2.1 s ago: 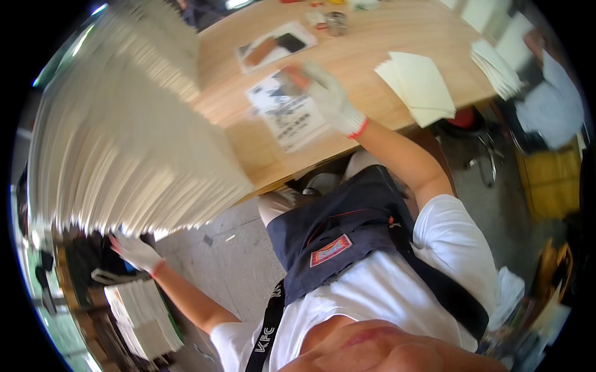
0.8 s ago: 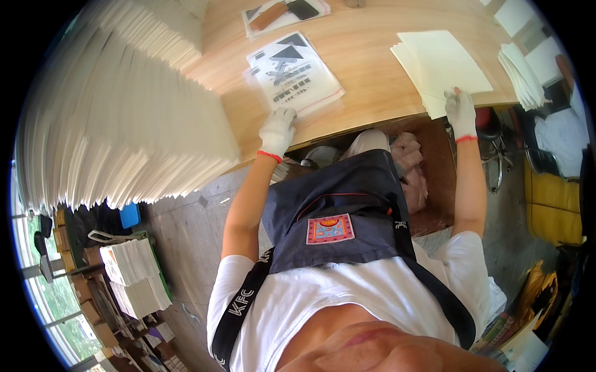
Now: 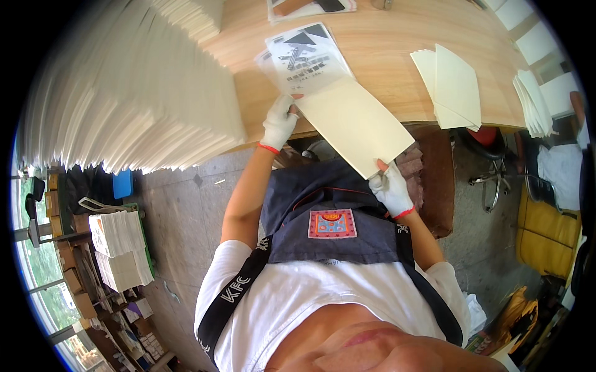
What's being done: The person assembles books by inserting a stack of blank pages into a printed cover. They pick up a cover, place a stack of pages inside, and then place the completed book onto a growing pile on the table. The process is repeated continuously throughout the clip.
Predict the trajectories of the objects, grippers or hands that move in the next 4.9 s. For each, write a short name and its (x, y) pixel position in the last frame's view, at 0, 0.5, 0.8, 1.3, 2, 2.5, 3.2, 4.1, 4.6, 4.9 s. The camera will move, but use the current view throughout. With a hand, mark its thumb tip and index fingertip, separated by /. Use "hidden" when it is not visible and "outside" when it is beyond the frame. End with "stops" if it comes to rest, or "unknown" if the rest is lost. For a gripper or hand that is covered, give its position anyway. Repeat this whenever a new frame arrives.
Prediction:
cream paper stack: (356, 126) (343, 132) (328, 108) (315, 96) (312, 99) (313, 101) hidden hidden hidden hidden
printed clear plastic sleeve: (305, 69) (308, 78) (321, 100) (316, 99) (314, 105) (313, 101) hidden hidden hidden hidden
cream paper stack: (458, 84) (458, 84) (458, 84) (458, 84) (458, 84) (458, 84) (458, 84) (458, 84) (465, 96) (474, 93)
left hand: (293, 109)/(299, 101) (325, 123)/(333, 117) (334, 151)/(335, 146) (305, 150)/(310, 151) (296, 152)/(299, 146) (289, 136)/(288, 142) unknown
right hand: (378, 160)/(374, 153) (366, 170)/(360, 166) (352, 145)/(348, 141) (318, 152)/(319, 146) (384, 146)/(384, 129) (362, 114)/(368, 111) unknown

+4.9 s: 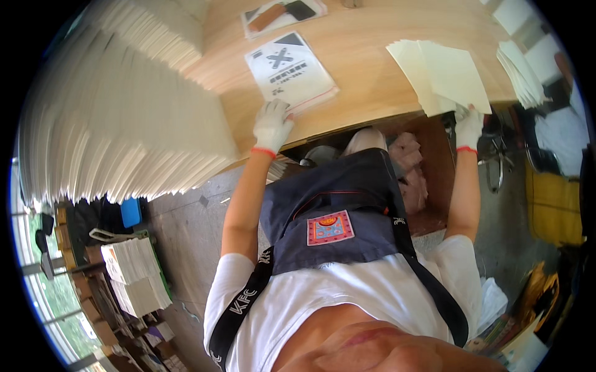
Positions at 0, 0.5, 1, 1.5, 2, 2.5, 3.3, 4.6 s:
cream paper stack: (456, 75) (345, 125) (338, 120) (330, 127) (305, 101) (302, 106) (300, 110) hidden
printed clear plastic sleeve: (291, 73) (288, 72) (286, 73) (300, 92) (306, 104) (304, 111) (299, 110) hidden
left hand: (287, 115)/(287, 105) (271, 105)/(274, 99) (277, 109)/(281, 99) (327, 141)/(330, 131) (304, 156)/(308, 156) (294, 164)/(298, 168) (282, 150)/(281, 155) (99, 233)/(87, 225)
right hand: (468, 106)/(472, 99) (392, 126)/(387, 119) (375, 140)/(375, 134) (371, 153)/(366, 145) (325, 150)/(323, 150) (409, 117)/(405, 117) (343, 117)/(352, 116) (201, 19)/(210, 34)

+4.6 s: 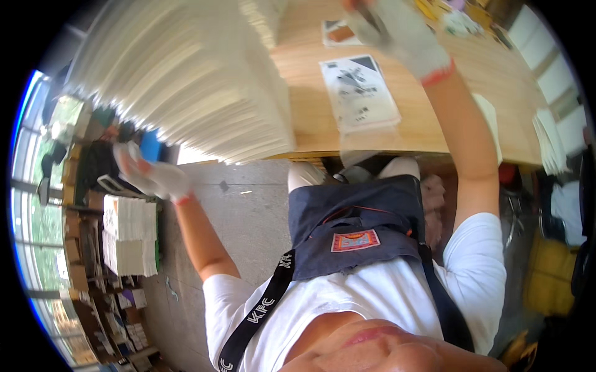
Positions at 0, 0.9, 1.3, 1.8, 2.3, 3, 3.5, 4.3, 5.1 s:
cream paper stack: (488, 121) (481, 129) (488, 132) (424, 175) (404, 168) (398, 150) (388, 142) (378, 115) (371, 119)
printed clear plastic sleeve: (361, 98) (359, 98) (374, 110) (369, 100) (364, 99) (364, 95) (376, 119) (379, 118) (371, 119)
left hand: (134, 160)/(122, 148) (327, 109)/(328, 105) (359, 135)/(359, 123) (365, 147)/(367, 128) (351, 133)/(359, 123) (352, 137)/(343, 118) (379, 172)/(380, 165) (350, 165)/(354, 169) (346, 162)/(340, 164)
right hand: (341, 7)/(343, 23) (481, 158)/(479, 163) (492, 163)/(492, 159) (466, 194)/(455, 181) (441, 188)/(433, 178) (419, 183)/(416, 178) (396, 178)/(392, 173) (362, 173)/(364, 168) (399, 155)/(405, 154)

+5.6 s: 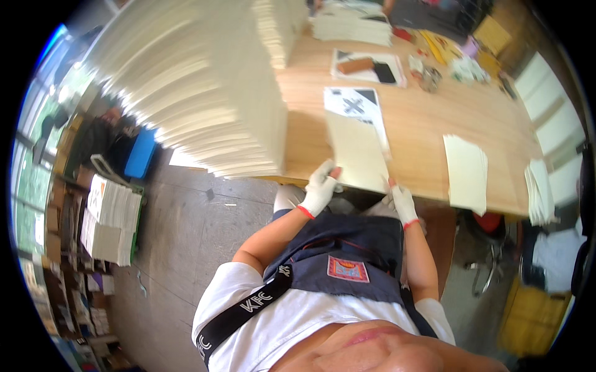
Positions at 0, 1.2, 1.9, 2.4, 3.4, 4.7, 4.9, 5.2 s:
cream paper stack: (467, 172) (467, 172) (465, 183) (390, 192) (379, 190) (357, 155) stops
printed clear plastic sleeve: (356, 112) (356, 112) (356, 112) (363, 124) (362, 136) (357, 159) stops
left hand: (339, 171)/(339, 172) (215, 185)/(218, 176) (347, 154)/(351, 143) (331, 144)/(339, 139) (371, 182)/(376, 174) (323, 198)/(325, 201) (326, 187)/(331, 190) (318, 197)/(319, 193)
right hand: (390, 183)/(387, 194) (428, 161)/(422, 160) (459, 213)/(457, 213) (422, 215)/(416, 207) (389, 229)/(382, 224) (475, 215)/(469, 211) (425, 267)/(426, 264) (403, 224)/(408, 213)

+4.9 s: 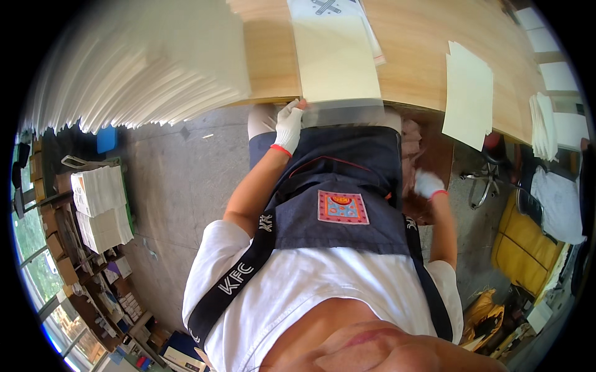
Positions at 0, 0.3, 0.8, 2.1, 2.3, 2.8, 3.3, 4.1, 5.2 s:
cream paper stack: (468, 99) (468, 99) (468, 99) (468, 99) (468, 99) (470, 97) (473, 92) (407, 42) (392, 114)
left hand: (300, 101)/(307, 103) (293, 114)/(293, 109) (295, 105)/(294, 110) unknown
right hand: (424, 182)/(425, 178) (397, 136)/(403, 124) (369, 100)/(375, 100) unknown

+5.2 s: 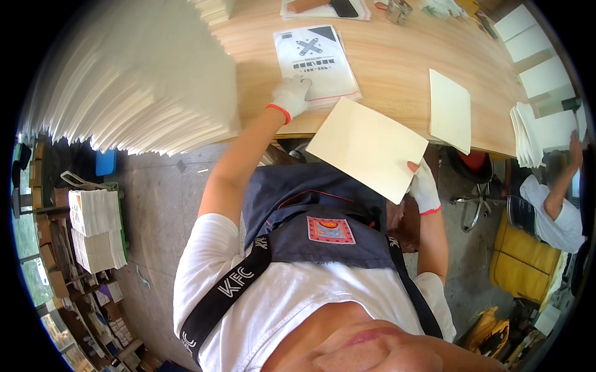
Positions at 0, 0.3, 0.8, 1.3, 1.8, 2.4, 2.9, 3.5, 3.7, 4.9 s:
cream paper stack: (368, 148) (367, 146) (347, 141) (352, 118) (349, 131) (343, 144) (317, 94) (317, 94) (315, 100) (303, 61)
printed clear plastic sleeve: (317, 65) (317, 65) (316, 64) (313, 61) (307, 69) (313, 88) (319, 98) (318, 99) (318, 105) (306, 61)
left hand: (305, 98)/(306, 87) (293, 96)/(301, 88) (293, 94)/(299, 86) (286, 86)/(295, 80) (282, 104)/(288, 95) (342, 145)/(343, 135) (316, 150)/(319, 147) (290, 149)/(295, 150) (283, 153)/(281, 149) (271, 110)/(251, 112)
right hand: (408, 162)/(406, 148) (408, 160)/(406, 149) (393, 149)/(389, 139) (385, 146)/(384, 138) (382, 162)/(380, 147) (366, 183)/(362, 175) (341, 141)/(331, 137) (335, 145)/(334, 144) (412, 194)/(414, 194) (348, 104)/(340, 98)

